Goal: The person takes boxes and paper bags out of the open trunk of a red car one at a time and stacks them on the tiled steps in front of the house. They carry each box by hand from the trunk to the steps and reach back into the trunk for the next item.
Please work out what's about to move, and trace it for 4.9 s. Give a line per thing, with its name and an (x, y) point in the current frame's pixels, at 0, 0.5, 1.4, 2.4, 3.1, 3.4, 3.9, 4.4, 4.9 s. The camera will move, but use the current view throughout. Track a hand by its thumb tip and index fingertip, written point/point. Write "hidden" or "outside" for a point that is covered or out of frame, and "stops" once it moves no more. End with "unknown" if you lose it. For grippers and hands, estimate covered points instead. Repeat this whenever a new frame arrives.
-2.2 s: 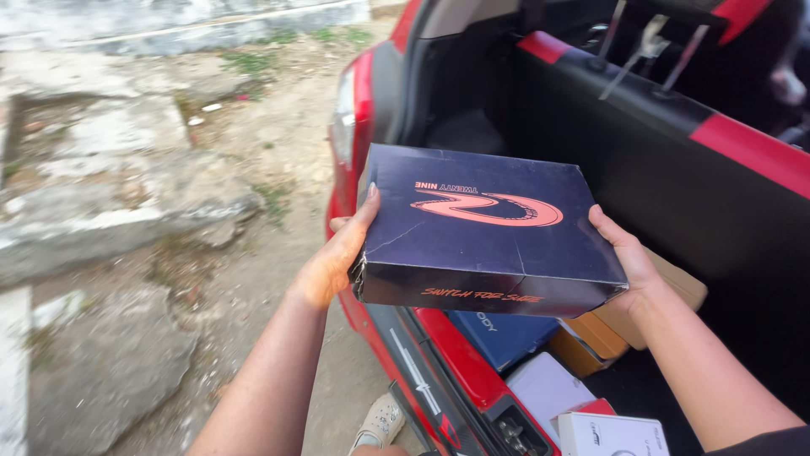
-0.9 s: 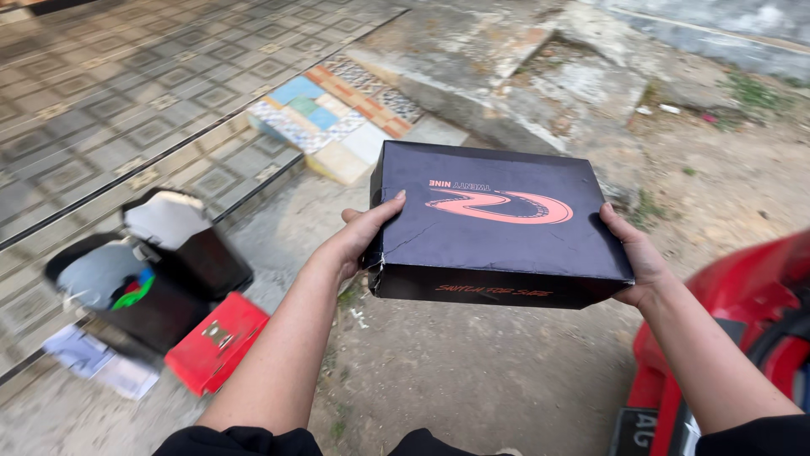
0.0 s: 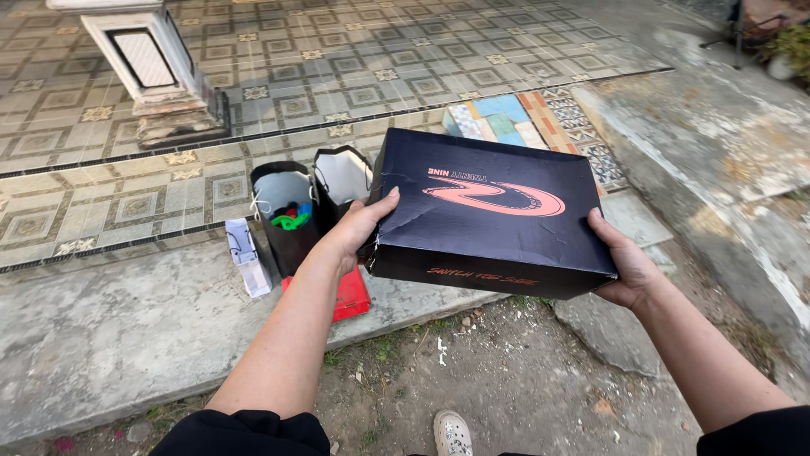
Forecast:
dark navy shoebox with orange logo: (487, 212) (443, 189) (402, 195) (358, 231) (354, 231) (349, 233) stops
left hand: (398, 190)/(380, 205) (360, 195)/(340, 212) (343, 209)/(334, 221) (313, 254)/(310, 251) (320, 248)/(307, 252) (323, 250)/(316, 259) (313, 221)/(311, 229) (333, 204)/(330, 211) (381, 189)/(379, 194)
right hand: (594, 211)/(567, 221) (529, 175)/(509, 191) (471, 185)/(459, 196) (408, 229)/(407, 233) (398, 231)/(397, 233) (390, 234)/(391, 231) (388, 207)/(395, 212) (416, 199)/(415, 208) (490, 203)/(485, 211)

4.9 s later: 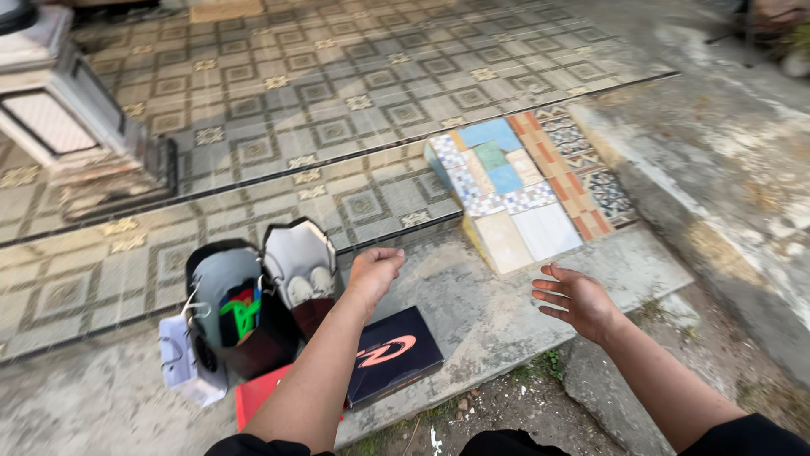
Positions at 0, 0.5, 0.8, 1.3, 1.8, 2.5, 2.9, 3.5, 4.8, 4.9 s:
left hand: (403, 253)/(398, 256) (521, 221)/(514, 221) (597, 212)/(590, 213) (775, 298)/(763, 299) outside unknown
right hand: (555, 267)/(543, 271) (720, 309)/(689, 307) outside/(788, 350) outside unknown

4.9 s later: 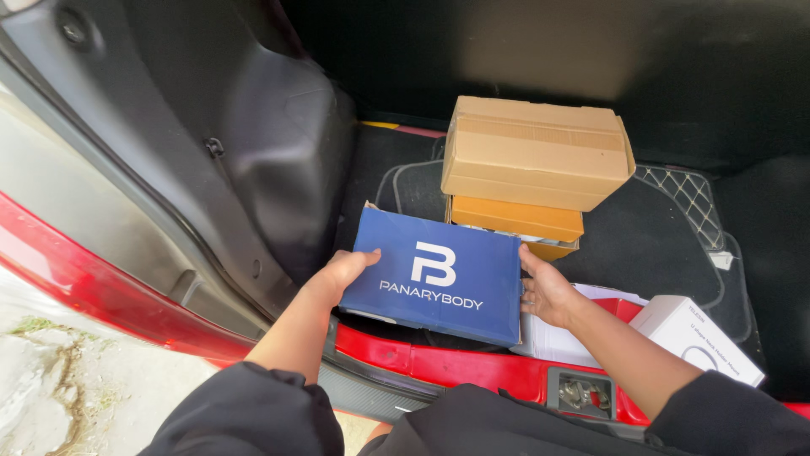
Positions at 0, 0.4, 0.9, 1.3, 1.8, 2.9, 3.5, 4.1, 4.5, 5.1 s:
blue Panarybody shoebox: (434, 275) (448, 257) (525, 170) (578, 180) (617, 209) outside outside hidden hidden hidden
left hand: (384, 250)/(376, 263) (375, 227)/(348, 225) (368, 125)/(358, 126) (353, 116)/(363, 119) (350, 165)/(360, 147) unknown
right hand: (523, 243)/(513, 261) (561, 234)/(538, 243) (734, 153)/(670, 146) (797, 172)/(740, 154) outside/(792, 184) outside/(798, 272) outside unknown

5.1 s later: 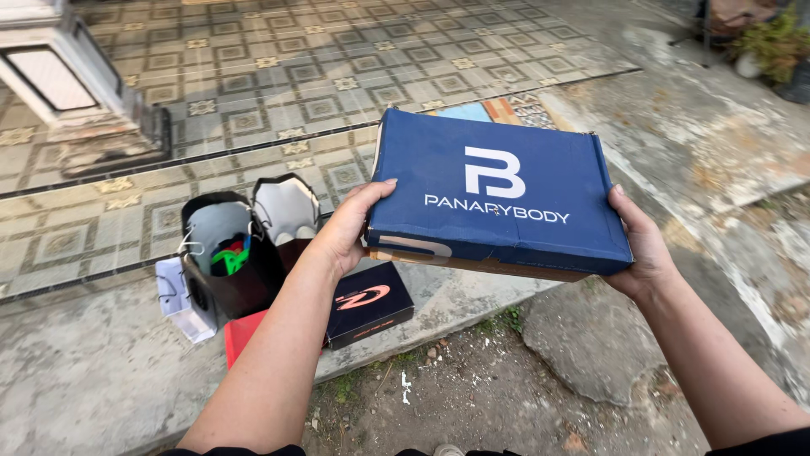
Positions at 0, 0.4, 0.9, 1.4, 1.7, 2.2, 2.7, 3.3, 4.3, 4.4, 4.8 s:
blue Panarybody shoebox: (495, 193) (433, 210) (387, 222) (366, 238) (351, 244) (323, 244) (299, 240) (295, 237) (298, 271) stops
left hand: (391, 180)/(398, 186) (328, 200)/(345, 202) (309, 220)/(311, 220) (310, 254)/(294, 257) (301, 271)/(292, 273) (278, 284)/(277, 274) (263, 274)/(265, 270) (266, 263)/(263, 261) (277, 224)/(270, 223) (278, 220)/(273, 219) (283, 209)/(280, 206)
right hand: (616, 188)/(590, 192) (534, 179)/(510, 190) (488, 189)/(472, 200) (459, 215)/(450, 227) (431, 227)/(428, 240) (389, 241)/(391, 250) (362, 243)/(363, 245) (354, 241)/(356, 242) (382, 196)/(384, 198) (391, 192)/(390, 194) (420, 191)/(418, 194)

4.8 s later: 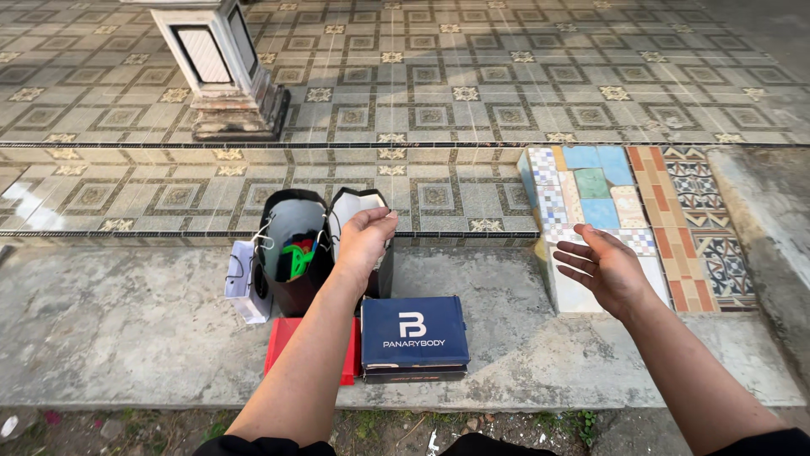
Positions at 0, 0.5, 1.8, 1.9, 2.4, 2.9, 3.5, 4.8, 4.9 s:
left hand: (395, 217)/(388, 211) (468, 209)/(461, 203) outside outside unknown
right hand: (588, 227)/(574, 229) (693, 271)/(668, 269) unknown

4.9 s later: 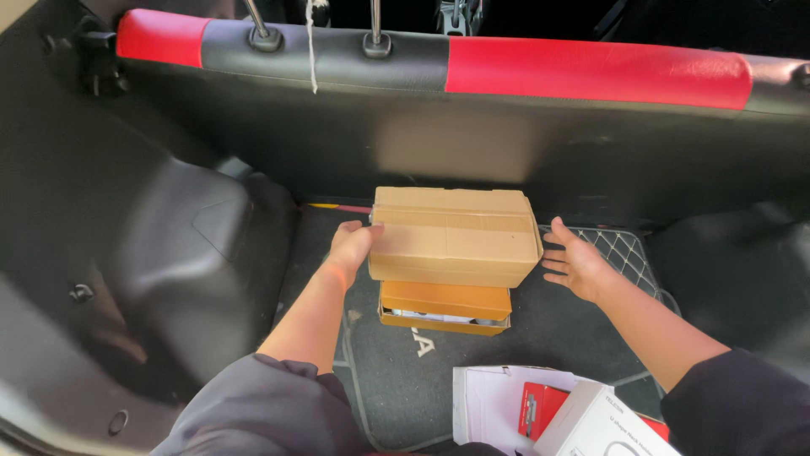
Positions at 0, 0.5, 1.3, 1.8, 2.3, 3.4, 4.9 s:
taped brown cardboard box: (453, 236) (453, 236) (452, 239) (467, 229) (484, 214) outside hidden
left hand: (380, 225)/(358, 222) (397, 228)/(378, 234) (397, 232)/(379, 238) (393, 220)/(370, 231) (353, 223)/(337, 232) outside unknown
right hand: (558, 220)/(547, 239) (537, 213)/(516, 236) (522, 223)/(510, 237) (551, 217)/(537, 222) (622, 216)/(588, 207) outside unknown

